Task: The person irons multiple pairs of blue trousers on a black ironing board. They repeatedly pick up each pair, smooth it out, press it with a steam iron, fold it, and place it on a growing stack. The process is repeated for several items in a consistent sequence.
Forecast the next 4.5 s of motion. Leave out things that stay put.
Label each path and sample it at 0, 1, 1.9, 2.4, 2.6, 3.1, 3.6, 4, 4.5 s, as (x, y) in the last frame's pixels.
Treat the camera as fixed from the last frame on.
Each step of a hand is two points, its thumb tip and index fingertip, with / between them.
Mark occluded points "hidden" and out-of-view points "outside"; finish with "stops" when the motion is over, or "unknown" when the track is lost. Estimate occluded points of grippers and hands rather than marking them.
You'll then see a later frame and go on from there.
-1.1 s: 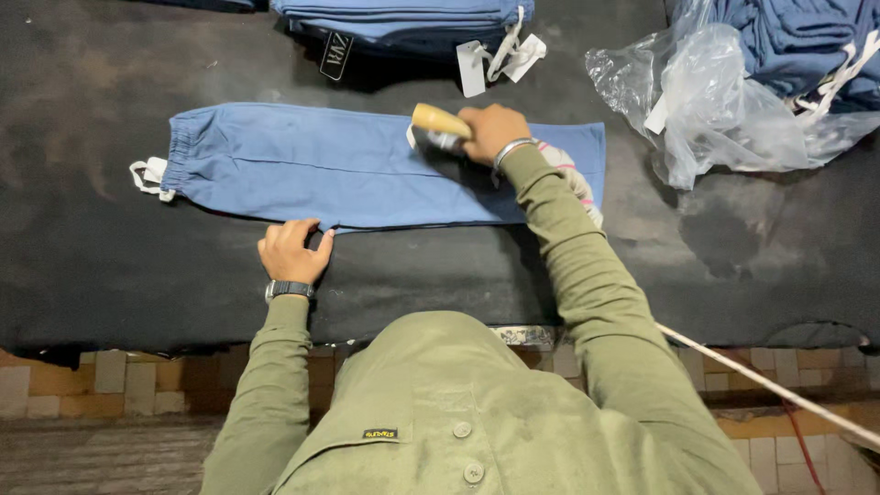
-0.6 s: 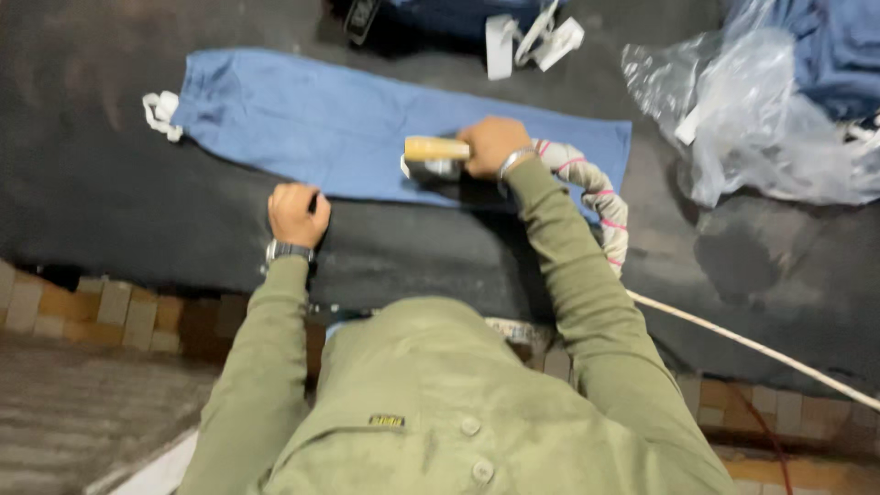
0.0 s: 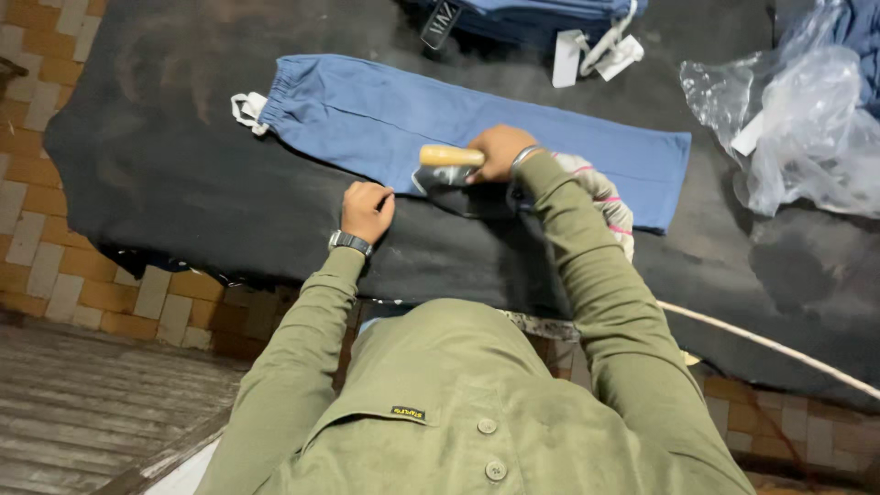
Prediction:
steam iron with wooden handle: (461, 176) (478, 111) (341, 102) (437, 133) (632, 162) (652, 176) (537, 206) (651, 156) (741, 198)
blue trousers with white drawstring: (461, 138) (452, 140) (464, 143) (458, 146) (445, 149) stops
left hand: (394, 192)/(394, 187) (282, 114)/(273, 104) (260, 103)/(257, 99) (259, 117)/(240, 109) (246, 121)/(232, 109) (424, 121)/(425, 99) (434, 167)/(432, 131) (438, 189)/(432, 133) (375, 97)/(368, 65)
right hand: (471, 179)/(469, 157) (475, 107)/(493, 89) (353, 111)/(358, 93) (454, 151)/(458, 131) (626, 170)/(652, 168) (650, 185)/(677, 180) (556, 210)/(561, 191) (651, 159)/(684, 150) (737, 194)/(768, 186)

